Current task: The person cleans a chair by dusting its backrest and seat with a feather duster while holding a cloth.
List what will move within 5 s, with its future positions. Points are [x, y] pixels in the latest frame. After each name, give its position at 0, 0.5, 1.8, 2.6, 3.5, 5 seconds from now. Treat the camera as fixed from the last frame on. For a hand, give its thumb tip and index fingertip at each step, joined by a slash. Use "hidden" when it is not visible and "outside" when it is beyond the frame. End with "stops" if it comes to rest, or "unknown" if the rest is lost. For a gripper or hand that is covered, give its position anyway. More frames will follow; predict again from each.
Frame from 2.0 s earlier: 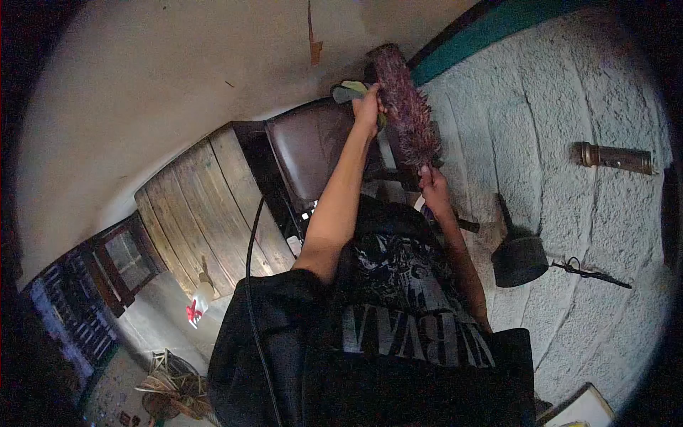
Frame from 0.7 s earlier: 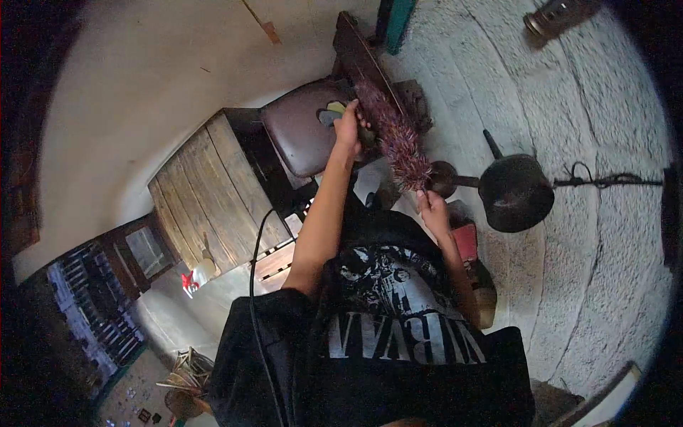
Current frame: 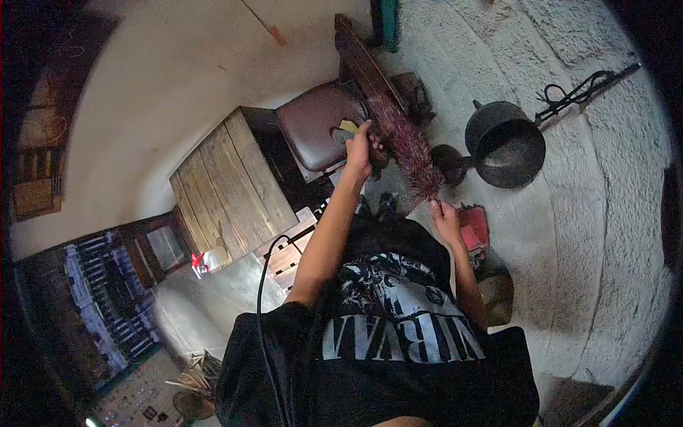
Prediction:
maroon feather duster: [407, 148] [416, 164] [352, 92] [339, 69] [368, 109] [408, 156]
yellow and gray cloth: [348, 130] [351, 141] [304, 83] [290, 62] [313, 85] [349, 138]
left hand: [371, 122]/[371, 132] [374, 133]/[374, 143] [319, 71]/[322, 77] [303, 51]/[305, 57] [330, 76]/[331, 85] [369, 129]/[370, 138]
right hand: [433, 202]/[433, 206] [440, 220]/[441, 224] [371, 122]/[376, 129] [352, 92]/[357, 98] [388, 143]/[393, 152] [435, 211]/[435, 217]

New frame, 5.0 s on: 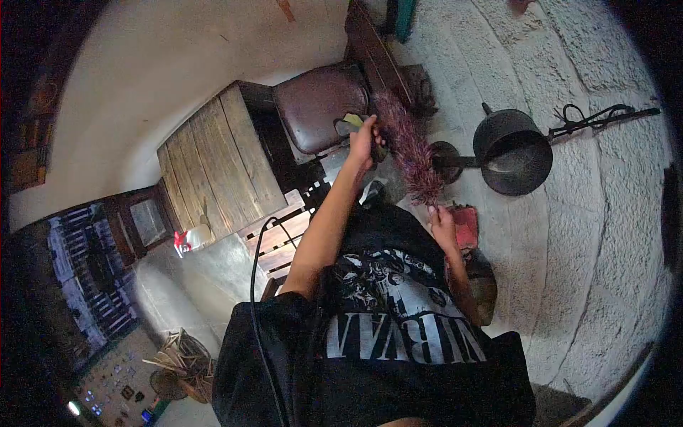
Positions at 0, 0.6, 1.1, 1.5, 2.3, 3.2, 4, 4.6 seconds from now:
maroon feather duster: [410, 149] [399, 122] [369, 49] [357, 34] [388, 86] [412, 150] [377, 102] [351, 51]
yellow and gray cloth: [352, 124] [346, 88] [320, 42] [311, 29] [336, 58] [359, 121] [330, 88] [311, 44]
left hand: [375, 117]/[375, 127] [367, 80]/[368, 90] [341, 33]/[341, 42] [331, 20]/[333, 26] [358, 52]/[358, 62] [383, 115]/[383, 127] [351, 80]/[354, 91] [330, 35]/[331, 42]
right hand: [431, 208]/[431, 214] [419, 175]/[419, 181] [387, 95]/[390, 105] [374, 70]/[380, 81] [409, 134]/[412, 137] [435, 204]/[437, 206] [396, 145]/[400, 151] [360, 76]/[366, 86]

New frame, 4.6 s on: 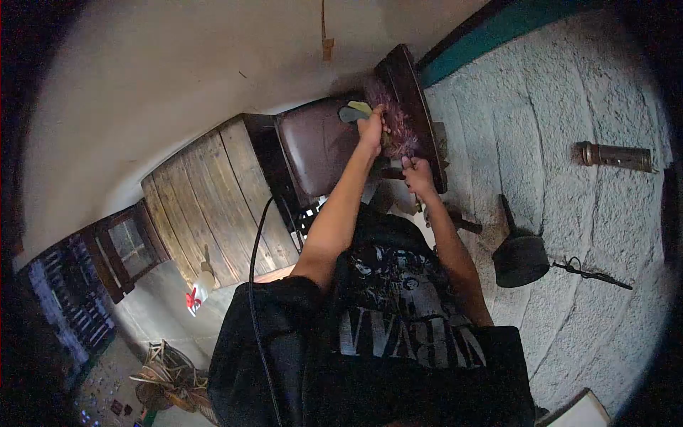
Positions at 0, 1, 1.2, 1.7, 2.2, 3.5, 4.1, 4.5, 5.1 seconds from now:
maroon feather duster: [396, 124] [413, 168] [418, 193] [423, 226] [417, 213] [402, 117] stops
yellow and gray cloth: [357, 111] [373, 139] [380, 168] [386, 215] [378, 200] [352, 102] [351, 97] [345, 97] [355, 96]
left hand: [382, 106]/[382, 116] [397, 137]/[396, 148] [403, 165]/[402, 176] [408, 211]/[407, 222] [401, 196]/[398, 206] [378, 99]/[374, 111] [376, 91]/[373, 104] [370, 93]/[367, 102] [379, 91]/[379, 102]
right hand: [403, 158]/[406, 170] [426, 213]/[427, 215] [430, 237]/[432, 238] [436, 267]/[438, 267] [432, 257]/[432, 256] [410, 170]/[417, 176] stops

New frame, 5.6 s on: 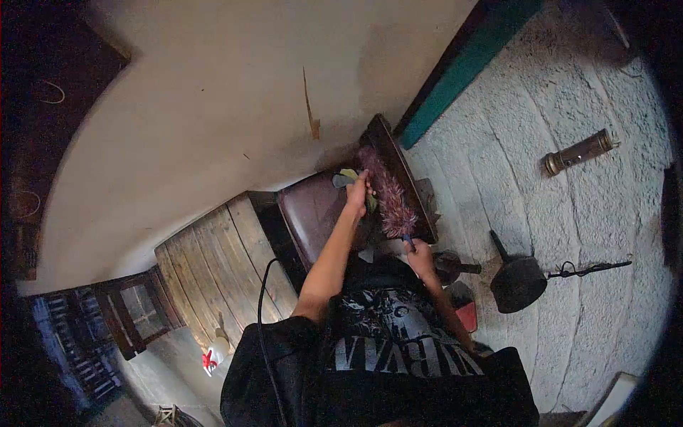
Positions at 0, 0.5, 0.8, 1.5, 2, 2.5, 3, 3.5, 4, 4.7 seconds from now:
maroon feather duster: [388, 196] [396, 217] [408, 233] [422, 267] [431, 269] [431, 260] [428, 235] [402, 202] [390, 176] [408, 214]
yellow and gray cloth: [347, 177] [356, 193] [370, 218] [386, 272] [395, 272] [392, 275] [390, 246] [361, 187] [343, 168] [361, 194]
left hand: [367, 172]/[366, 181] [377, 187]/[376, 195] [389, 212]/[389, 223] [406, 264]/[405, 273] [415, 265]/[414, 274] [412, 266]/[411, 276] [410, 237]/[410, 248] [383, 180]/[383, 188] [363, 158]/[363, 167] [384, 188]/[382, 193]
right hand: [406, 242]/[409, 245] [415, 259]/[419, 266] [425, 279]/[427, 286] [440, 311]/[441, 313] [448, 314]/[445, 318] [448, 311]/[445, 313] [442, 291]/[443, 292] [422, 248]/[422, 258] [407, 222]/[409, 233] [428, 266]/[430, 275]

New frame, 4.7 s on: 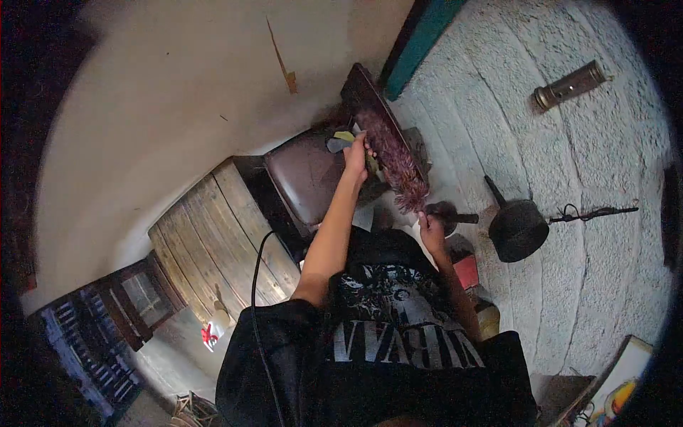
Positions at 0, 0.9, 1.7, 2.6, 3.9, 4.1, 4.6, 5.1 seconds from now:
maroon feather duster: [395, 160] [427, 230] [394, 191] [360, 125] [426, 226] [428, 224] [420, 211] [385, 139]
yellow and gray cloth: [343, 140] [391, 223] [357, 186] [312, 116] [384, 218] [385, 222] [375, 194] [339, 138]
left hand: [365, 132]/[365, 138] [412, 216]/[411, 226] [377, 175]/[379, 184] [330, 103]/[330, 109] [404, 209]/[404, 216] [405, 211]/[405, 219] [395, 184]/[395, 190] [359, 128]/[361, 136]
right hand: [421, 213]/[424, 223] [447, 270]/[448, 276] [413, 225]/[415, 233] [379, 158]/[383, 171] [449, 264]/[447, 268] [455, 267]/[453, 271] [444, 253]/[442, 258] [411, 190]/[411, 199]

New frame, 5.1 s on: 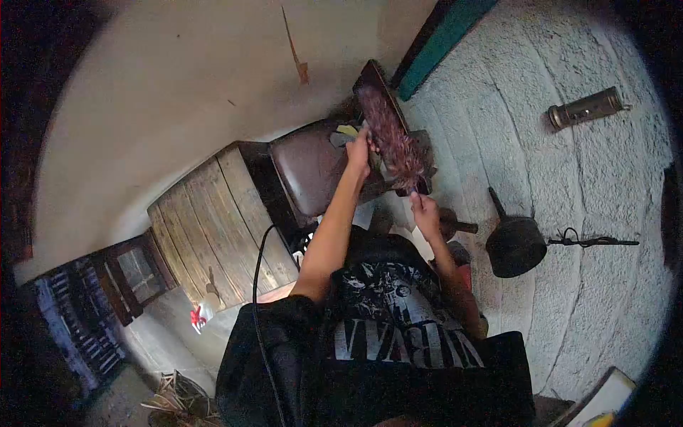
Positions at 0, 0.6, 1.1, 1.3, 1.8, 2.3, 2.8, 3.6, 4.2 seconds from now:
maroon feather duster: [393, 140] [379, 125] [375, 139] [378, 149] [406, 202] [417, 223] [418, 233] [392, 174] [371, 129]
yellow and gray cloth: [346, 135] [338, 115] [335, 129] [335, 136] [368, 187] [381, 219] [381, 224] [350, 159] [331, 118]
left hand: [367, 126]/[368, 135] [359, 107]/[360, 117] [354, 120]/[355, 129] [355, 127]/[356, 135] [387, 178]/[388, 190] [401, 210]/[401, 219] [402, 214]/[402, 222] [372, 152]/[372, 159] [350, 108]/[352, 116]
right hand: [413, 194]/[412, 202] [398, 166]/[402, 176] [387, 169]/[394, 182] [391, 180]/[399, 192] [419, 237]/[425, 243] [433, 263]/[437, 267] [433, 266]/[437, 272] [408, 210]/[412, 220] [387, 163]/[391, 175]

